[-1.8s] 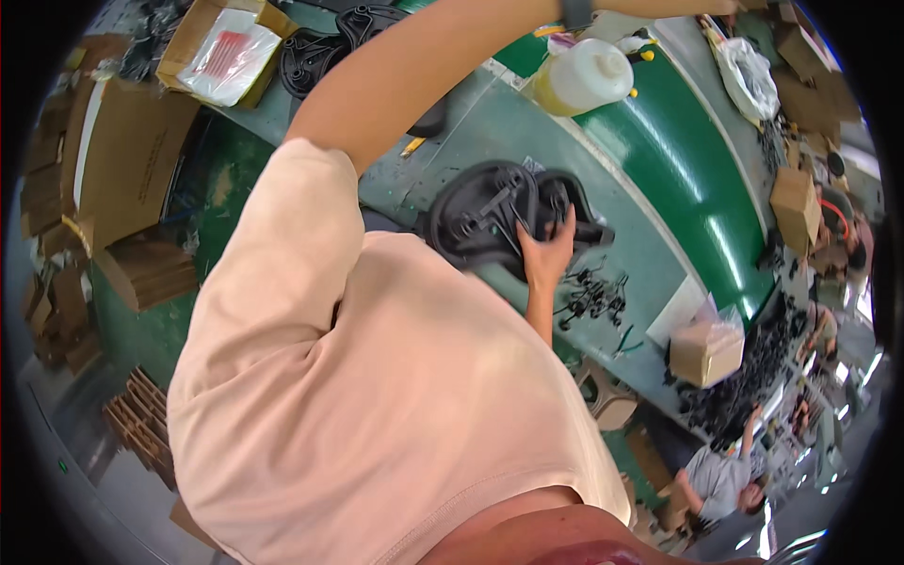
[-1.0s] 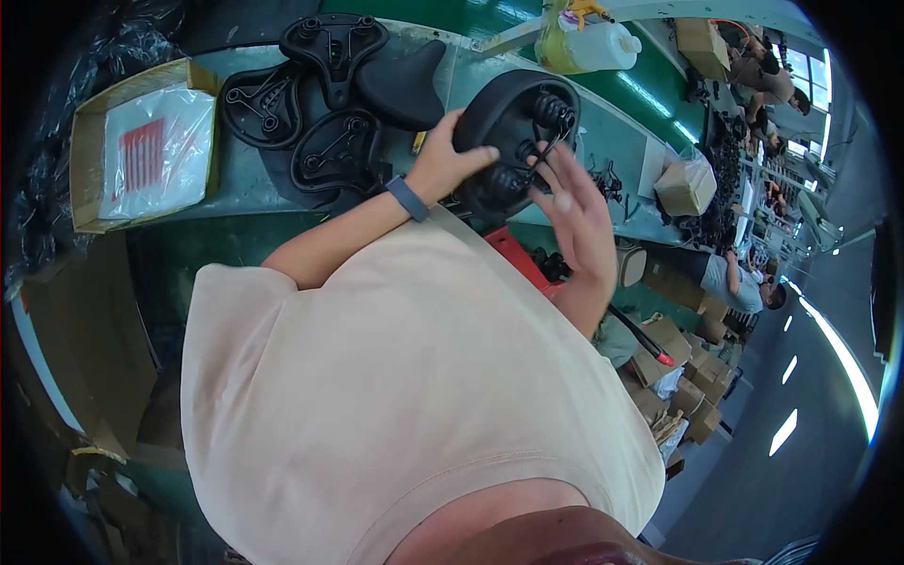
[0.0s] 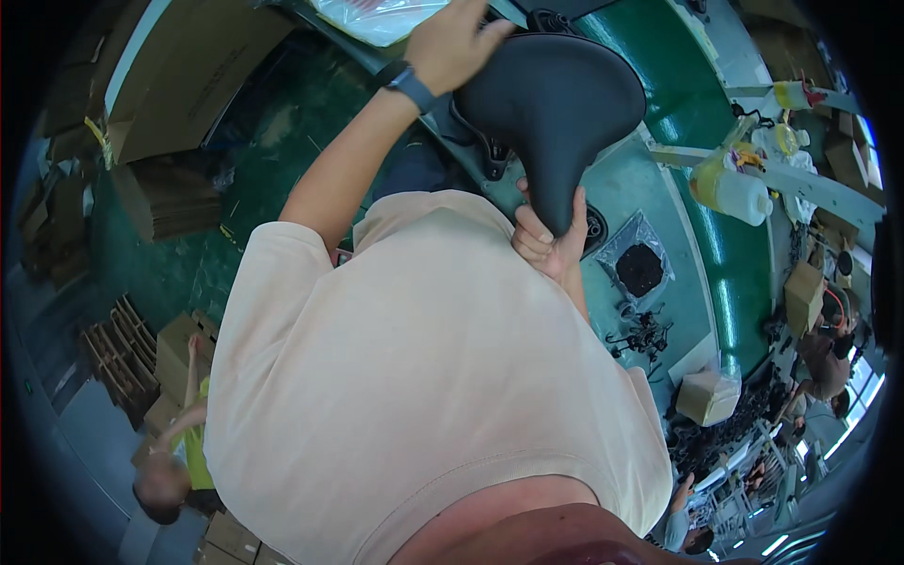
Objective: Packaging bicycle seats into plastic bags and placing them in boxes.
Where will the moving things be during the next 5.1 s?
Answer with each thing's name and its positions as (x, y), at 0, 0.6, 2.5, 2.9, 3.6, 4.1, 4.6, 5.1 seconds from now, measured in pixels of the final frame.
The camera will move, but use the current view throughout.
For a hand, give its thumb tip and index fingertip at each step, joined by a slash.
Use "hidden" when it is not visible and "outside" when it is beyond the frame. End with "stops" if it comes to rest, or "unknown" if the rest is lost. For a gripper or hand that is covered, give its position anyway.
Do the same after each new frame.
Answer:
black bicycle saddle: (554, 110) (429, 4) (309, 14) outside outside outside outside outside
left hand: (512, 39)/outside (402, 22)/outside (275, 32)/(277, 18) outside outside outside outside (204, 23)/(205, 24)
right hand: (583, 184)/(518, 184) (504, 71)/(426, 90) unknown

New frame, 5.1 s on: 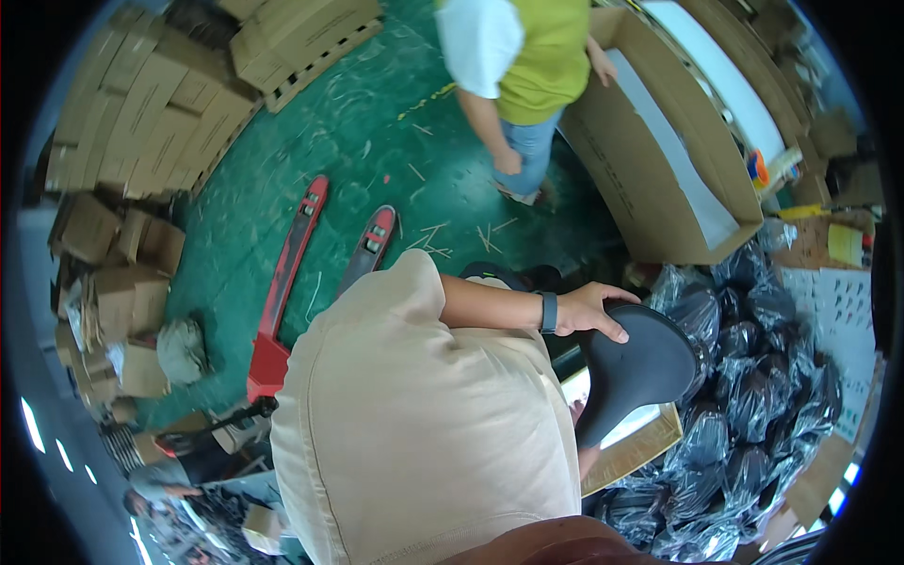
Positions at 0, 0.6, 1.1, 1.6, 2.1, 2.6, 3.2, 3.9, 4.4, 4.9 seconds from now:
black bicycle saddle: (636, 367) (624, 438) (648, 486) (682, 533) (677, 487) (762, 373) (800, 247) (790, 227) (788, 222) (781, 212)
white paper slip: (709, 91) (709, 91) (709, 91) (709, 91) (709, 91) (709, 91) (702, 101) (702, 109) (702, 109) (713, 112)
left hand: (623, 342)/(639, 306) (612, 419)/(658, 384) (654, 424)/(650, 423) (581, 445)/(581, 440) (710, 351)/(707, 354) (715, 95)/(711, 90) (698, 108)/(689, 95) (695, 99)/(691, 99) (688, 84)/(676, 81) (708, 112)/(705, 100)
right hand: (622, 418)/(600, 396) (589, 481)/(568, 427) (606, 509)/(608, 472) (665, 537)/(674, 513) (648, 501)/(663, 462) (746, 380)/(736, 343) (802, 241)/(773, 238) (795, 223)/(763, 220) (792, 219)/(759, 214) (789, 212)/(754, 205)

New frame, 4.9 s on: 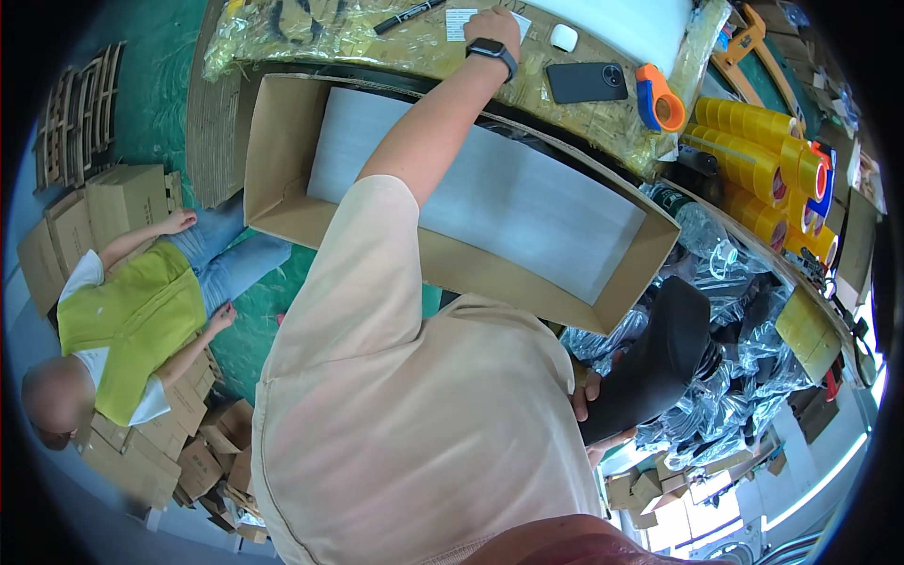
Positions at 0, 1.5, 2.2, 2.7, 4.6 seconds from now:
black bicycle saddle: (655, 359) (635, 376) (550, 476) (531, 471) (472, 483)
white paper slip: (517, 25) (558, 69) hidden hidden hidden
left hand: (509, 28)/(492, 8) (633, 282)/(652, 259) (559, 435)/(559, 429) (552, 389)/(573, 377) (551, 409)/(552, 401)
right hand: (633, 428)/(609, 358) (612, 446)/(591, 391) (529, 485)/(537, 469) (507, 477)/(506, 467) (471, 481)/(477, 467)

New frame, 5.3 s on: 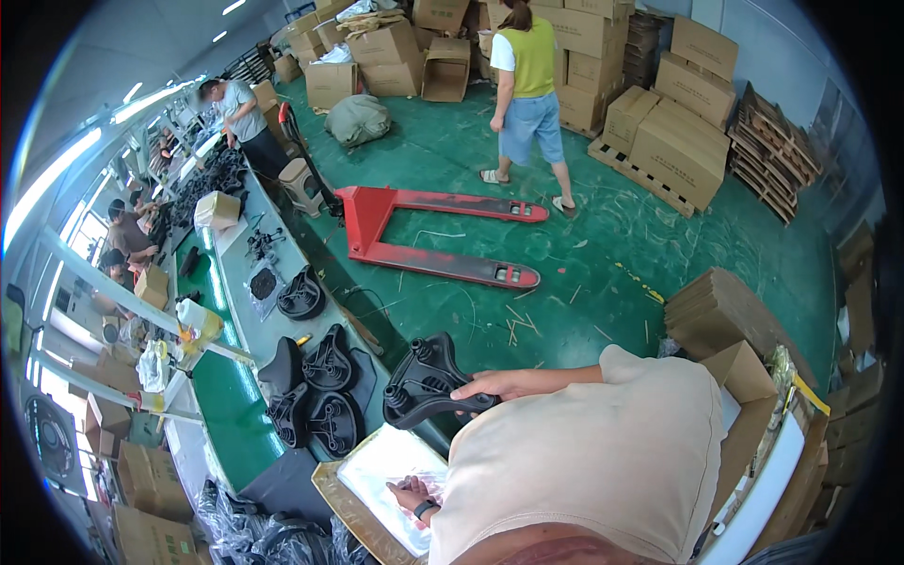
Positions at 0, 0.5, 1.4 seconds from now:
black bicycle saddle: (429, 381) (410, 396) (394, 451)
left hand: (393, 482)/(403, 477) (395, 483)/(396, 481) (441, 457)/(448, 456)
right hand: (454, 396)/(457, 404) (437, 406)/(437, 408) (424, 448)/(427, 454)

